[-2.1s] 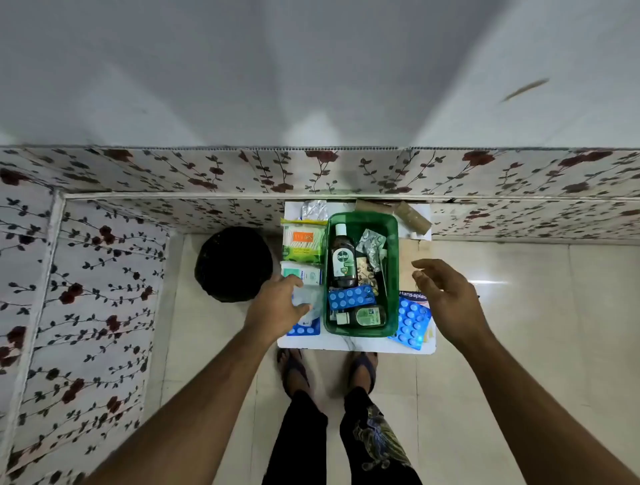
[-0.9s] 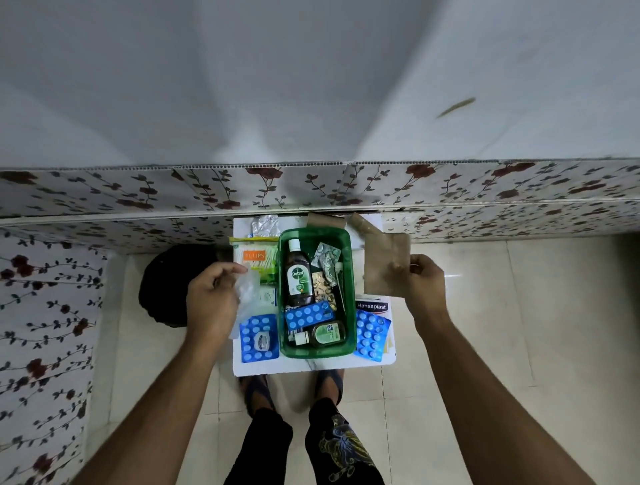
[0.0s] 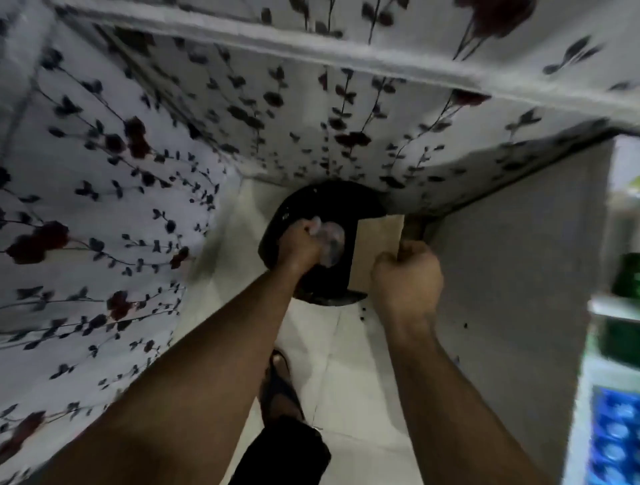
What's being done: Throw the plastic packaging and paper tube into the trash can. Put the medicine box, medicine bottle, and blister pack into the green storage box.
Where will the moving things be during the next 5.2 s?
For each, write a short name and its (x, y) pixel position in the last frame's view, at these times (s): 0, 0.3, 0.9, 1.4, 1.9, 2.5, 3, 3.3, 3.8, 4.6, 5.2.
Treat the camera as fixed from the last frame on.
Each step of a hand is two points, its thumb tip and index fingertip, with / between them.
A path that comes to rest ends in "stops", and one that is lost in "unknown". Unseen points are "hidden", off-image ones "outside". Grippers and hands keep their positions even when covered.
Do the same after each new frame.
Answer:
clear plastic wrapper: (328, 241) (332, 224) (332, 224) hidden hidden hidden hidden hidden hidden hidden hidden
flat brown cardboard piece: (375, 252) (342, 252) (337, 248) stops
left hand: (326, 232)/(324, 238) (289, 230)/(297, 233) (293, 250)/(306, 249) outside outside outside unknown
right hand: (395, 260)/(390, 250) (355, 251)/(351, 250) (370, 252)/(374, 238) unknown

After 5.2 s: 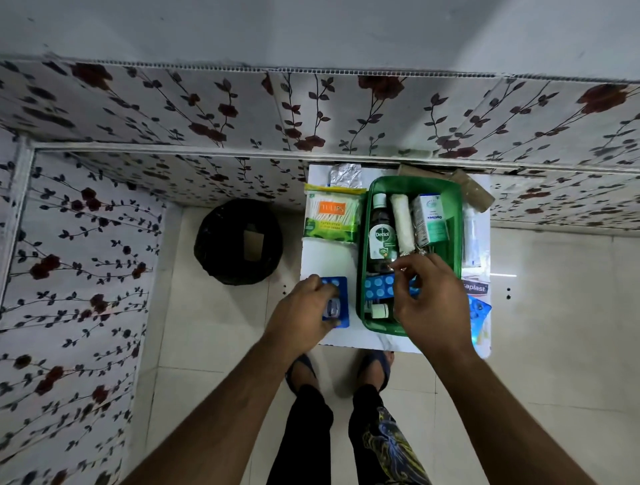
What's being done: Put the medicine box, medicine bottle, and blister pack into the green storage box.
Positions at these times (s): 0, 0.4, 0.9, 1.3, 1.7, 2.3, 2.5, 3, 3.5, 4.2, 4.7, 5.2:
small jar with blue lid: (332, 308) (288, 273) (369, 232) (389, 236) (413, 274) hidden hidden hidden (429, 276) (429, 276) (429, 276) hidden
blue blister pack: (479, 316) (479, 316) (479, 316) (480, 318) (512, 302) (472, 276) (400, 287) (395, 291) stops
blue blister pack: (337, 298) (337, 298) (337, 298) (337, 298) (337, 298) (337, 298) (337, 298) (330, 301) (322, 288) (379, 231) (401, 288) (397, 292)
white ointment tube: (470, 236) (470, 236) (470, 236) (470, 236) (470, 236) (470, 236) (470, 236) (470, 236) (470, 236) (471, 234) (499, 250) (440, 288)
left hand: (338, 323)/(335, 295) (297, 287)/(301, 281) (383, 241)/(378, 221) (402, 245)/(397, 222) (424, 280)/(419, 261) (378, 220)/(394, 221) (328, 229)/(341, 227) (323, 285)/(307, 269) (319, 289)/(302, 280) (371, 218)/(379, 200) (396, 264)/(403, 252) (373, 237)/(376, 226)
right hand: (402, 274)/(394, 268) (432, 271)/(425, 261) (500, 295)/(504, 287) (479, 309)/(496, 306) (522, 299)/(527, 295) (481, 259)/(481, 248) (414, 270)/(399, 257) (439, 263)/(433, 247) (504, 282)/(496, 274) (466, 243)/(474, 249) (493, 254)/(505, 247) (436, 297)/(451, 276)

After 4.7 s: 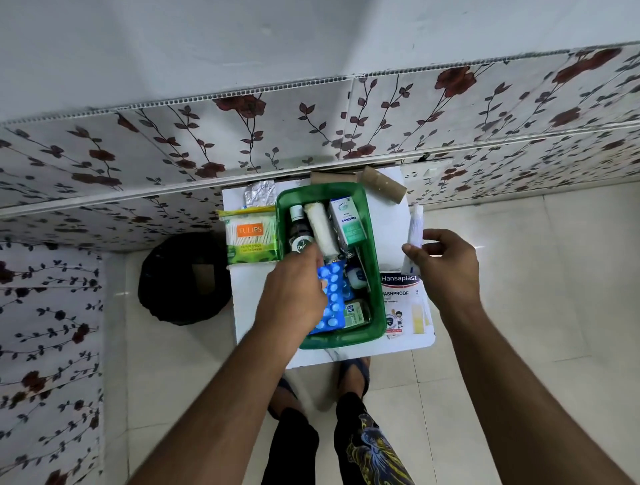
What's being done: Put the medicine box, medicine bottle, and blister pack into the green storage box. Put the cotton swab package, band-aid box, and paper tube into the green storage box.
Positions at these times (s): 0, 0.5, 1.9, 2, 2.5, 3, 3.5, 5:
white ointment tube: (413, 239) (359, 291) (347, 294) stops
Hansaplast band-aid pack: (404, 302) hidden (407, 299) (407, 301) (408, 276) (405, 268) (414, 255) (315, 296)
cotton swab package: (251, 235) (251, 235) (251, 235) (251, 235) (251, 233) (248, 233) (265, 219) (316, 228)
left hand: (314, 276)/(317, 262) (280, 255)/(284, 242) (251, 277)/(264, 269) (249, 276)/(256, 260) (259, 236)/(225, 202) (246, 223)/(223, 218) (256, 211)/(240, 196) (309, 246)/(300, 202)
right hand: (408, 244)/(418, 235) (353, 302)/(365, 277) (406, 295)/(427, 278) (415, 292)/(430, 282) (420, 264)/(420, 256) (417, 258)/(416, 250) (430, 240)/(428, 233) (337, 317)/(332, 280)

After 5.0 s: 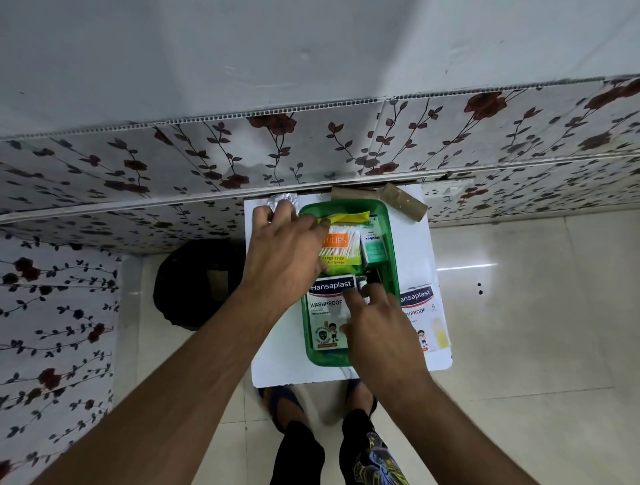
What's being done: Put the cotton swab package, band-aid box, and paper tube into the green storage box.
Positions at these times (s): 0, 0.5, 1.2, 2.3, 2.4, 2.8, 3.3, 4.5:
Hansaplast band-aid pack: (423, 318) (423, 318) (423, 318) (423, 318) (423, 318) (423, 318) (426, 328) (385, 235)
brown paper tube: (404, 201) (404, 201) (409, 195) (378, 300) (379, 303) stops
silver foil blister packs: (283, 203) (283, 203) (278, 220) (286, 259) (289, 264) (341, 309) (350, 312) (321, 321)
left hand: (328, 261)/(322, 217) (268, 236)/(270, 224) (275, 225)/(257, 231) (275, 265)/(263, 258) (275, 267)/(264, 264) (334, 303)/(316, 296) (343, 319)/(341, 275) (349, 239)/(354, 236)
right hand: (354, 334)/(350, 296) (409, 255)/(404, 252) (408, 209)/(418, 214) (363, 320)/(398, 307) (361, 317)/(401, 310) (408, 288)/(415, 284) (434, 291)/(434, 291) (399, 233)/(396, 233)

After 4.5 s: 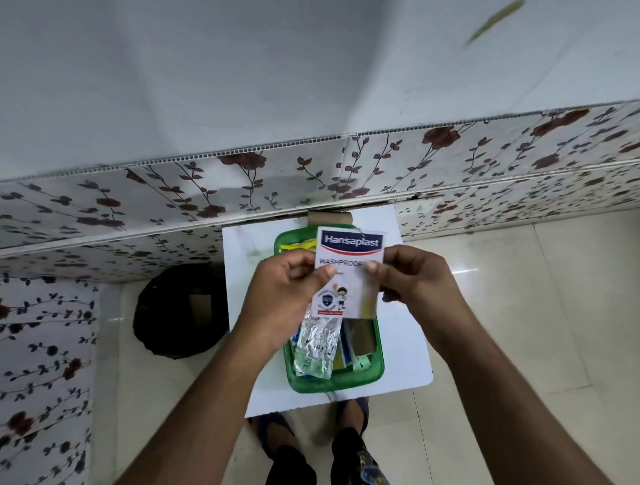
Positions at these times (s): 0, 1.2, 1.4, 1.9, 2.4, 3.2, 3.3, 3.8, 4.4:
Hansaplast band-aid pack: (347, 273) (230, 283) (226, 288) (225, 288) (262, 295) (327, 341) (326, 340) (317, 344) (320, 345)
brown paper tube: (329, 218) (312, 310) (308, 284) (289, 278) stops
left hand: (322, 268)/(327, 264) (219, 283)/(220, 281) (216, 287)/(217, 285) (214, 286)/(215, 281) (253, 297)/(248, 291) (252, 305)/(260, 302) (249, 304)/(258, 300) (237, 297)/(246, 292) (249, 292)/(255, 288)
right hand: (370, 259)/(368, 259) (316, 324)/(335, 326) (310, 294)/(329, 301) (294, 282)/(297, 251) (315, 269)/(308, 249) (335, 326)/(349, 299) (335, 318)/(348, 287) (310, 313)/(314, 270) (297, 293)/(292, 247)

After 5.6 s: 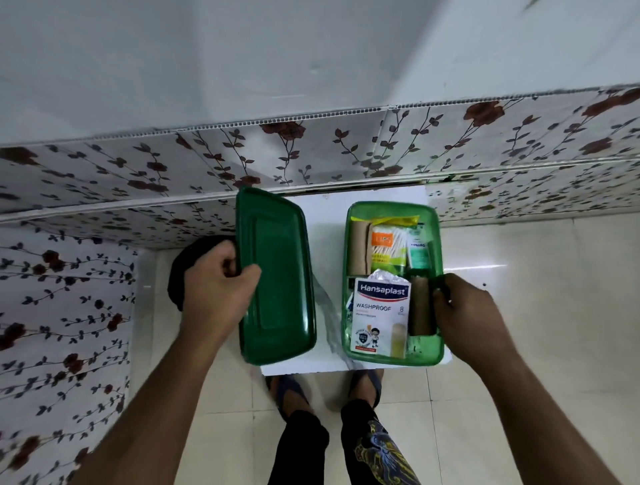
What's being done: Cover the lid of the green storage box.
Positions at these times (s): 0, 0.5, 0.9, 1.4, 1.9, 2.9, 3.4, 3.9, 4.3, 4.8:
green lid with yellow label: (274, 277) (280, 276) (327, 262) (344, 277) (343, 276) (344, 275) (343, 279) (341, 283) (342, 284) (348, 273)
green storage box: (393, 283) (350, 277) (350, 277) (350, 277) (350, 277) (350, 277) (342, 278) (340, 288) (340, 288) (348, 279)
left hand: (250, 269)/(243, 277) (287, 273)/(266, 286) (376, 280)/(342, 279) (295, 250)/(304, 249) (297, 251)/(306, 243) (310, 188)/(308, 221) (308, 257)/(314, 250) (325, 318)/(322, 298) (322, 334)/(316, 308) (330, 314)/(316, 276)
right hand: (434, 291)/(432, 298) (384, 267)/(383, 259) (364, 238)/(352, 250) (389, 240)/(389, 227) (383, 243)/(373, 226) (381, 192)/(363, 208) (377, 257)/(368, 247) (365, 325)/(371, 304) (370, 345)/(373, 322) (377, 297)/(385, 265)

